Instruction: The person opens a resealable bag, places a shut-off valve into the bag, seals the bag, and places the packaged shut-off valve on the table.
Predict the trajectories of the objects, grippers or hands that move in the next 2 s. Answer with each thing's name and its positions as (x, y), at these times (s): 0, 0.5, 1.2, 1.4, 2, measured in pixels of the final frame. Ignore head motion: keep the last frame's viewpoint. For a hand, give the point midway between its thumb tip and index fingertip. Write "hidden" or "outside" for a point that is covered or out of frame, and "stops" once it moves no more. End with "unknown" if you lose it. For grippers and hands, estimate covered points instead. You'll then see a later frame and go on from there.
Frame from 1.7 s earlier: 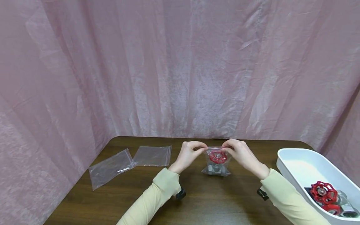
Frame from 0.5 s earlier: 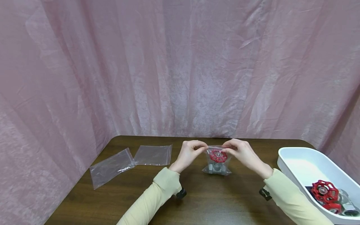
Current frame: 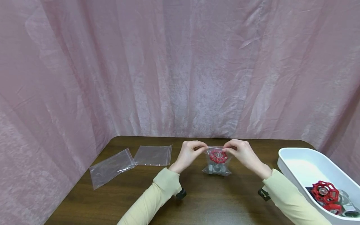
right hand: (221, 150) (221, 149) (226, 149) (226, 149) (230, 148)

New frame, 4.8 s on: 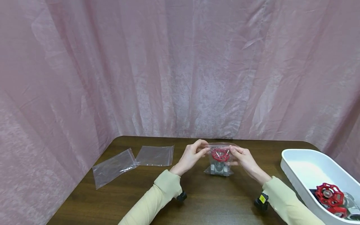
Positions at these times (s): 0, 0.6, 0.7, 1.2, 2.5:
clear bag containing a red-handled valve: (219, 159) (220, 160) (219, 160) (220, 160) (230, 158)
left hand: (207, 147) (192, 145) (189, 146) (179, 149) (173, 152)
right hand: (225, 148) (226, 148) (226, 148) (227, 148) (235, 145)

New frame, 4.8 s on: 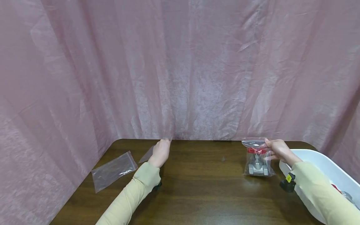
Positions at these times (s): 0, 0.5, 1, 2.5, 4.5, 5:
clear resealable plastic bag: (155, 152) (161, 150) (167, 148) (183, 151) (190, 152) (196, 154)
left hand: (165, 144) (168, 143) (173, 142) (183, 148) (188, 150) (193, 148)

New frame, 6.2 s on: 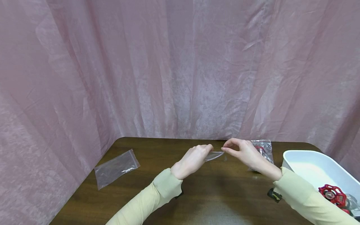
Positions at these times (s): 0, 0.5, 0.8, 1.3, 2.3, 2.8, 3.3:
clear resealable plastic bag: (209, 156) (212, 156) (214, 155) (215, 155) (218, 153) (221, 154) (219, 160)
left hand: (206, 153) (209, 152) (212, 149) (210, 154) (215, 162) (219, 162) (216, 154)
right hand: (221, 148) (219, 153) (221, 150) (222, 149) (225, 141) (223, 142) (224, 145)

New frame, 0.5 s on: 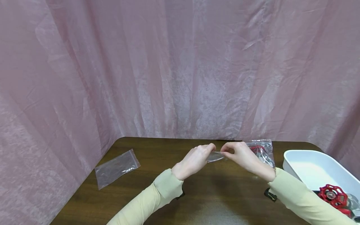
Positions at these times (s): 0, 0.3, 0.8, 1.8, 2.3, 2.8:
clear resealable plastic bag: (212, 156) (214, 155) (215, 155) (218, 153) (222, 154) (219, 160)
left hand: (209, 152) (212, 149) (210, 154) (215, 162) (219, 162) (215, 154)
right hand: (219, 153) (221, 150) (222, 149) (225, 141) (223, 142) (224, 145)

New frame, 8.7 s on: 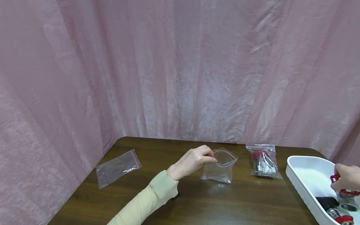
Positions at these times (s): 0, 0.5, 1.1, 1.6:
metal shut-off valve with red handwheel: hidden hidden (311, 154) (284, 149)

